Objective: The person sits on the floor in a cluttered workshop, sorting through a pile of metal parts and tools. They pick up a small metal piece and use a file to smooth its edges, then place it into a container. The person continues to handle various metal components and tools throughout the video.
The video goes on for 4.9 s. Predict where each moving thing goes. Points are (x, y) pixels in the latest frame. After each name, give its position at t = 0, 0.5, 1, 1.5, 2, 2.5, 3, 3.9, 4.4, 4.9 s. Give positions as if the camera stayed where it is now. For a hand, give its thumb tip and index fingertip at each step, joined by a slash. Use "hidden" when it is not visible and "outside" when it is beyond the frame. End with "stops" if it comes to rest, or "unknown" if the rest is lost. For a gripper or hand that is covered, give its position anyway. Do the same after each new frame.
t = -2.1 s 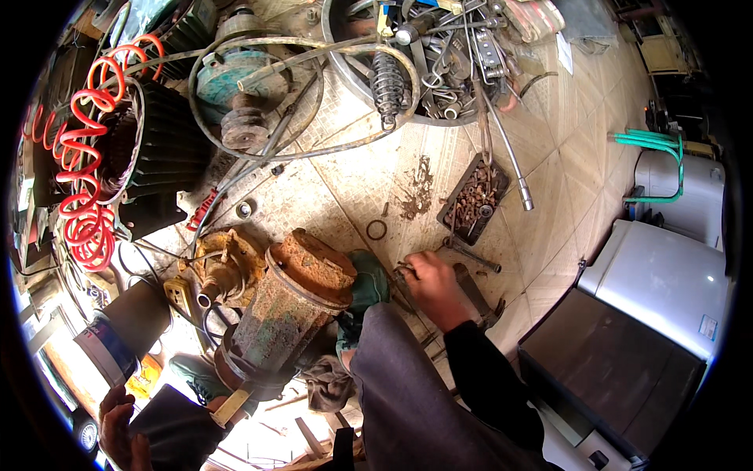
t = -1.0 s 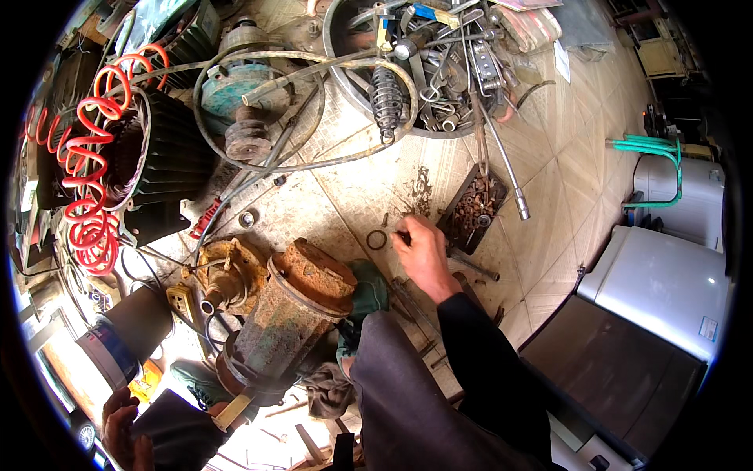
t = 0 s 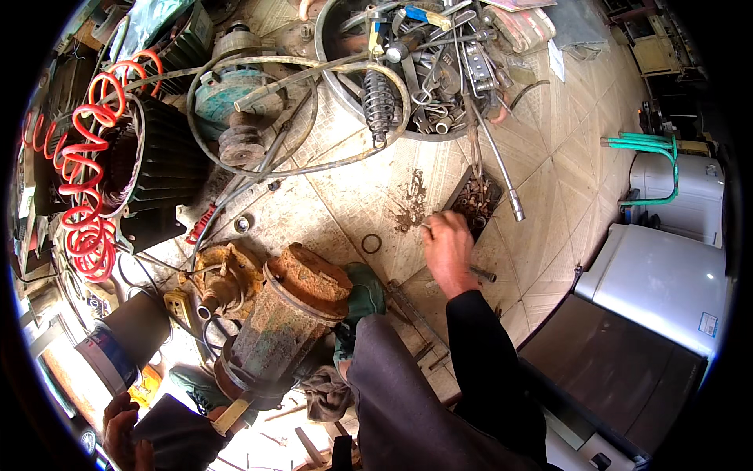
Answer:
right hand: (430, 227)/(430, 219) (410, 232)/(409, 232) (441, 218)/(440, 217) (455, 224)/(462, 218) (387, 251)/(385, 248) (393, 243)/(384, 264) outside unknown

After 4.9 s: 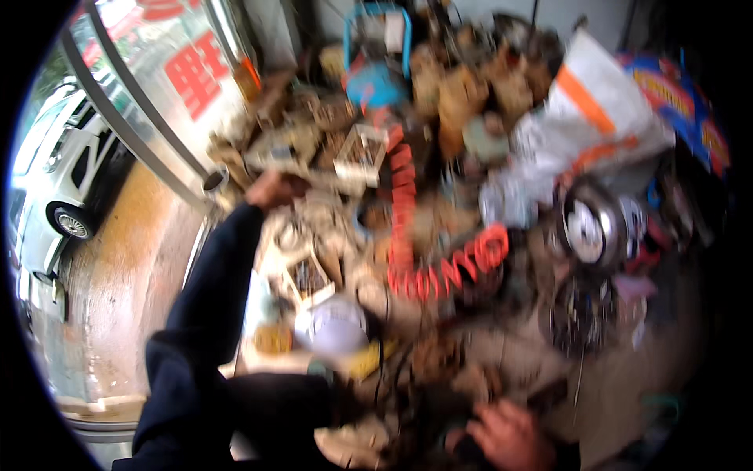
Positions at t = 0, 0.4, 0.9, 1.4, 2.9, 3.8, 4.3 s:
tan cylindrical stick tool: hidden hidden hidden hidden (454, 441) (411, 435) (395, 435)
left hand: (290, 196)/(291, 190) (294, 391)/(298, 353) (302, 378)/(298, 353) (326, 394)/(327, 373) (372, 470)/(368, 465) (392, 424)/(409, 426) (376, 418)/(397, 421)
right hand: (464, 422)/(470, 404) (513, 405)/(524, 400) (495, 408)/(506, 400) (499, 413)/(508, 404) (454, 458)/(466, 453) (411, 441)/(425, 447) (412, 443)/(415, 428)

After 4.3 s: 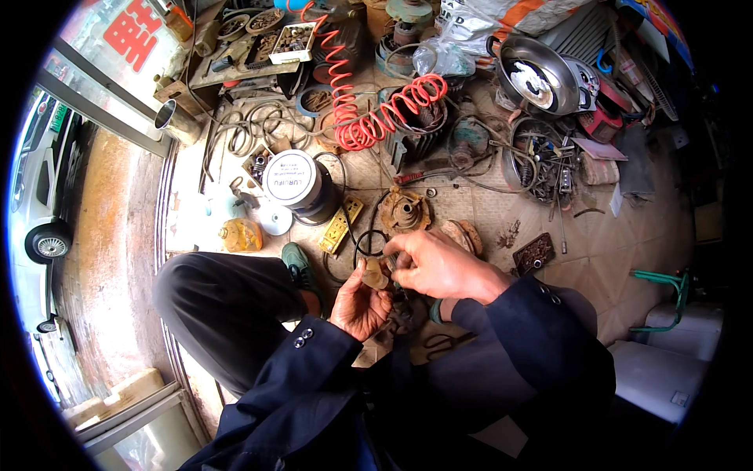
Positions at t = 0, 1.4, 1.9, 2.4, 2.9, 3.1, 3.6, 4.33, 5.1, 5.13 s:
tan cylindrical stick tool: (378, 274) (415, 249) (421, 286) (418, 287) (418, 297) stops
left hand: (356, 260)/(379, 261) (365, 288)/(369, 286) (399, 333)/(391, 331) (400, 330)/(392, 328) (400, 330)/(393, 328) (403, 329)/(396, 328) (409, 329)/(404, 326) (416, 326)/(409, 315) stops
right hand: (395, 274)/(397, 259) (414, 260)/(414, 243) (419, 294)/(421, 279) (417, 293)/(420, 280) (414, 305)/(425, 297) (415, 307)/(427, 299) (414, 309)/(427, 299) (419, 308)/(430, 302) stops

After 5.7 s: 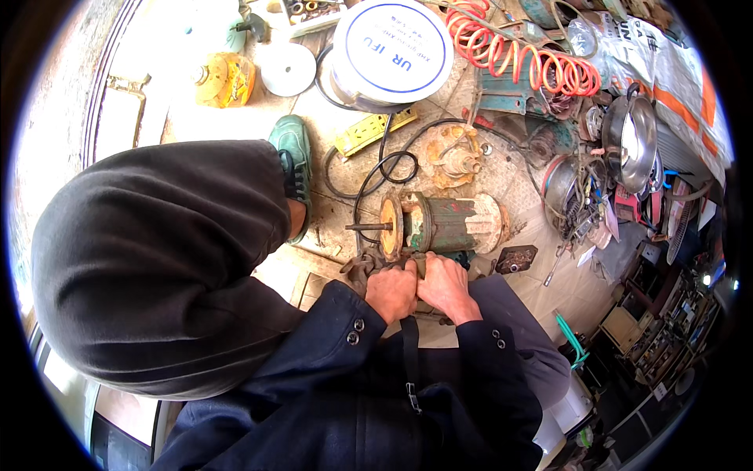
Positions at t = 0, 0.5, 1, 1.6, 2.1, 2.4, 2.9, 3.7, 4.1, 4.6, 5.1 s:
tan cylindrical stick tool: (419, 265) (440, 271) (461, 292) (476, 275) (487, 270) (482, 263) (508, 311) (503, 262) (524, 248) (489, 235) (489, 228)
left hand: (408, 292)/(404, 275) (407, 294)/(401, 275) (394, 283)/(393, 257) (400, 269)/(394, 233) (353, 190)/(348, 64) (362, 208)/(354, 111) (292, 189)/(280, 85) (328, 220)/(334, 147) (366, 222)/(377, 149) (351, 230)/(367, 153) (370, 227)/(389, 157)
right hand: (421, 271)/(430, 262) (430, 278)/(438, 265) (458, 293)/(474, 286) (467, 283)/(481, 279) (486, 272)/(495, 270) (476, 267)/(489, 264) (495, 310)/(532, 313) (499, 266)/(511, 266) (515, 249)/(519, 244) (492, 230)/(489, 233) (480, 234)/(485, 231)

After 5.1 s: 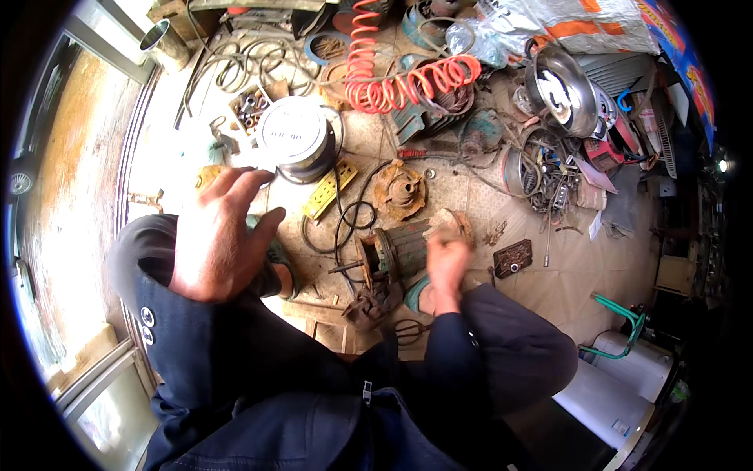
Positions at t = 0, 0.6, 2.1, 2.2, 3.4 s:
tan cylindrical stick tool: (441, 232) (452, 232) (534, 292) (525, 294) hidden
left hand: (268, 217)/(263, 181) (277, 221)/(270, 184) (271, 226)/(262, 192) (272, 221)/(264, 187) (203, 214)/(191, 189)
right hand: (435, 240)/(439, 236) (426, 230)/(433, 220) (530, 298)/(499, 267) (494, 298)/(491, 262) (375, 288)/(382, 271)

